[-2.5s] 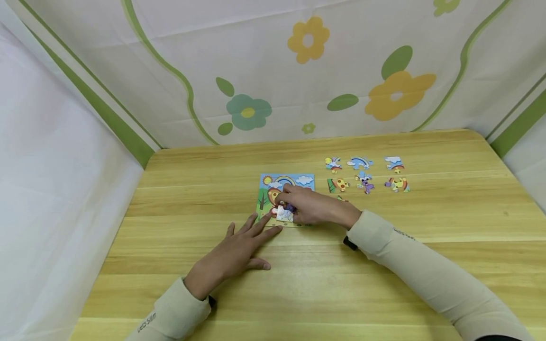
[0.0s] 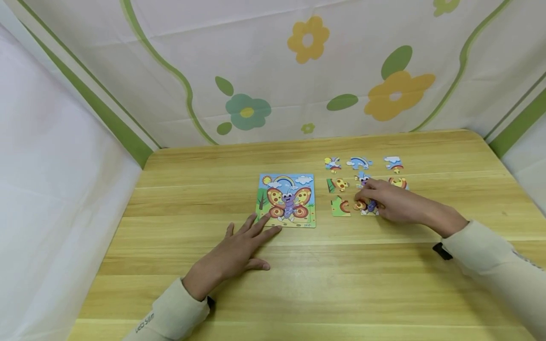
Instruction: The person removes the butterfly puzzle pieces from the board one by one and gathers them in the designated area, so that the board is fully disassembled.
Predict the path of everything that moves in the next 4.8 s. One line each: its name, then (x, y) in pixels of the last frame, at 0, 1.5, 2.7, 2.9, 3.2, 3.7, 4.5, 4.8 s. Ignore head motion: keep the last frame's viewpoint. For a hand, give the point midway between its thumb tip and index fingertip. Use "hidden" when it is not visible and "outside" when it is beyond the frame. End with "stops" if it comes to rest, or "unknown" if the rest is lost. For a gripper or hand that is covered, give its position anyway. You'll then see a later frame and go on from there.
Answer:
right hand: (369, 205) (370, 204) (312, 203) (305, 205) (300, 210) (298, 214) stops

